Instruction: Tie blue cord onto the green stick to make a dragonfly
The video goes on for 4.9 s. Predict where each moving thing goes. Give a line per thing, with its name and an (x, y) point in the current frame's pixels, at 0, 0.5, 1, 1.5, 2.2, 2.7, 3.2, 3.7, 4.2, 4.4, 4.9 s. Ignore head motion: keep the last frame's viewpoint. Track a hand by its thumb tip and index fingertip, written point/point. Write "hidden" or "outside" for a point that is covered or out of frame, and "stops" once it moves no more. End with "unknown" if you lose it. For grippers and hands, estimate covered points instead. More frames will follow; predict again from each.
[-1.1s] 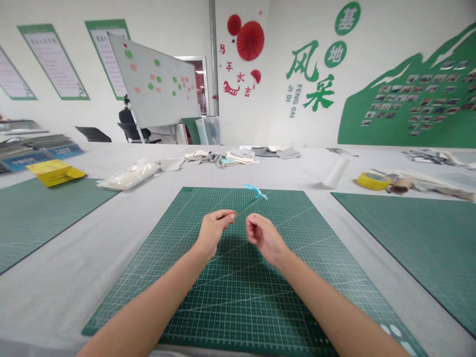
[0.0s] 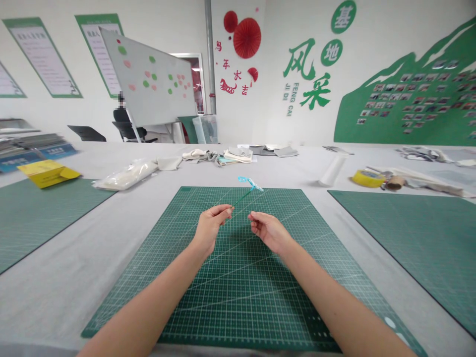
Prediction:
green stick with blue cord dragonfly: (246, 193) (256, 202) (250, 199) (256, 205) (262, 208) (262, 205) (256, 201) (256, 201) (255, 199) (255, 200) (251, 198)
left hand: (232, 210)/(233, 208) (236, 215)/(239, 212) (234, 213)/(236, 210) (236, 217)/(239, 216) (243, 222)/(247, 222) (243, 218)/(248, 227) (242, 218)/(242, 219) stops
right hand: (251, 214)/(250, 216) (237, 226)/(235, 206) (243, 219)/(238, 221) (242, 215)/(239, 222) (245, 213)/(253, 228) (248, 213)/(257, 228) (244, 218)/(250, 230) (243, 218)/(248, 230) (243, 219)/(248, 229) (243, 221)/(250, 231) (243, 221)/(250, 233)

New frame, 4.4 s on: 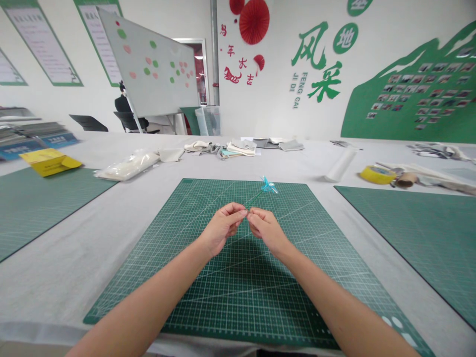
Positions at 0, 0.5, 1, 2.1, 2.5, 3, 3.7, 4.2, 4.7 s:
green stick with blue cord dragonfly: (260, 193) (256, 191) (255, 190) (242, 184) (243, 186) (242, 187) (244, 190) (247, 192) (254, 197)
left hand: (247, 211)/(244, 213) (246, 211)/(244, 213) (245, 209)/(241, 214) (237, 202)/(233, 207) (237, 202)/(234, 210) (239, 203)/(236, 210) (241, 205)/(236, 212) (244, 207)/(240, 215) (246, 211)/(243, 217)
right hand: (247, 215)/(254, 226) (247, 215)/(255, 227) (248, 216)/(257, 228) (252, 218)/(260, 226) (257, 216)/(267, 221) (261, 216)/(268, 223) (277, 195)/(275, 186) (245, 212)/(247, 214) (248, 213)/(252, 219)

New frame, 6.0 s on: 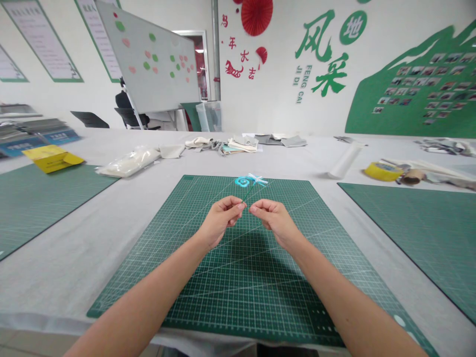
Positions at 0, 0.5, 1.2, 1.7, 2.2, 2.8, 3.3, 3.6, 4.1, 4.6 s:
green stick with blue cord dragonfly: (249, 187) (248, 188) (256, 193) (262, 199) (263, 198) (257, 193) (249, 187) (249, 186) (261, 194) (260, 193)
left hand: (244, 204)/(243, 207) (244, 205)/(243, 209) (246, 205)/(247, 213) (251, 210)/(246, 222) (249, 212)/(246, 219) (240, 206)/(241, 209) (235, 200)/(236, 203) (234, 200)/(236, 202) (242, 207)/(245, 214) (246, 208)/(246, 210)
right hand: (250, 208)/(252, 213) (257, 208)/(259, 214) (255, 210)/(246, 196) (250, 205)/(249, 210) (250, 204)/(251, 210) (242, 216)/(241, 223) (255, 211)/(252, 219) (281, 203)/(277, 207) (246, 213)/(239, 203) (248, 208)/(250, 209)

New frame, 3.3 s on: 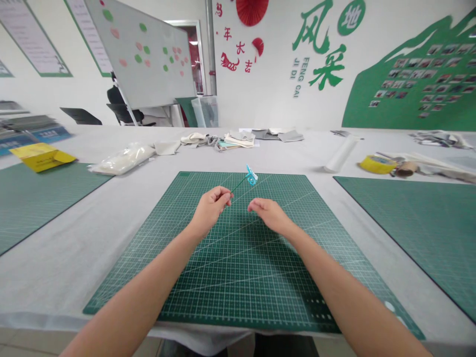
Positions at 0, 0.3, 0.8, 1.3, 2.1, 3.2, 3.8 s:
green stick with blue cord dragonfly: (245, 181) (244, 180) (257, 188) (255, 187) (242, 181) (228, 176) (226, 180)
left hand: (230, 195)/(232, 198) (230, 195)/(232, 197) (238, 202)/(240, 209) (241, 202)/(242, 204) (236, 198)/(236, 200) (230, 193)/(229, 195) (232, 195)/(232, 198)
right hand: (251, 206)/(249, 214) (277, 197)/(273, 202) (241, 207)/(234, 198) (243, 202)/(246, 204) (243, 203)/(244, 207) (254, 199)/(255, 202) (268, 199)/(266, 202)

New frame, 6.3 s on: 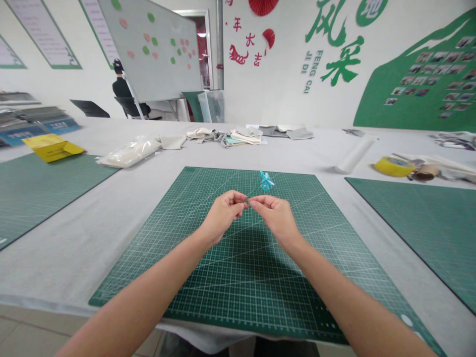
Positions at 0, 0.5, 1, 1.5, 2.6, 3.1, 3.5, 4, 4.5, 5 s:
green stick with blue cord dragonfly: (260, 188) (261, 187) (261, 191) (263, 196) (271, 226) (284, 229) (263, 188) (257, 187) (259, 194) (262, 214)
left hand: (247, 206)/(247, 201) (245, 205)/(246, 200) (242, 204)/(243, 202) (239, 202)/(242, 205) (247, 214)/(250, 219) (252, 216)/(254, 219) (239, 195)/(239, 195) (234, 195)/(235, 195) (235, 198)/(238, 200) (243, 208)/(245, 213)
right hand: (252, 201)/(249, 203) (253, 202)/(250, 204) (254, 208)/(248, 211) (255, 208)/(252, 212) (266, 200)/(265, 203) (263, 204)/(263, 205) (250, 211)/(251, 213) (245, 216)/(245, 221) (245, 217)/(243, 221) (262, 202)/(256, 204)

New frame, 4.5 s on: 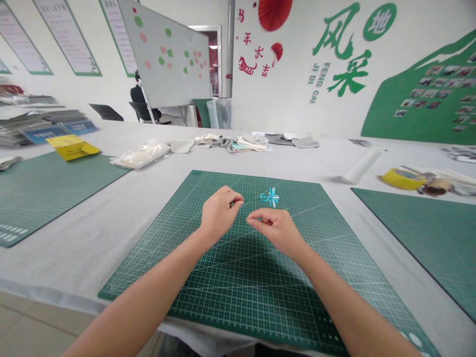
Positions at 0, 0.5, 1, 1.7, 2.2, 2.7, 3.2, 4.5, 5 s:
green stick with blue cord dragonfly: (263, 199) (266, 219) (287, 230) (264, 194) (266, 203) (270, 223) (282, 206) (267, 220) (284, 241)
left hand: (240, 202)/(243, 204) (248, 212)/(249, 217) (256, 219)/(258, 221) (240, 199)/(242, 199) (244, 205)/(247, 207) (249, 214)/(252, 219) (253, 209)/(252, 210) (249, 214)/(252, 218) (256, 224)/(259, 229)
right hand: (249, 221)/(247, 224) (267, 207)/(261, 209) (265, 208)/(265, 211) (251, 217)/(249, 221) (257, 213)/(254, 217) (269, 204)/(267, 207) (261, 212)/(261, 213) (266, 206)/(263, 210) (267, 209)/(267, 211)

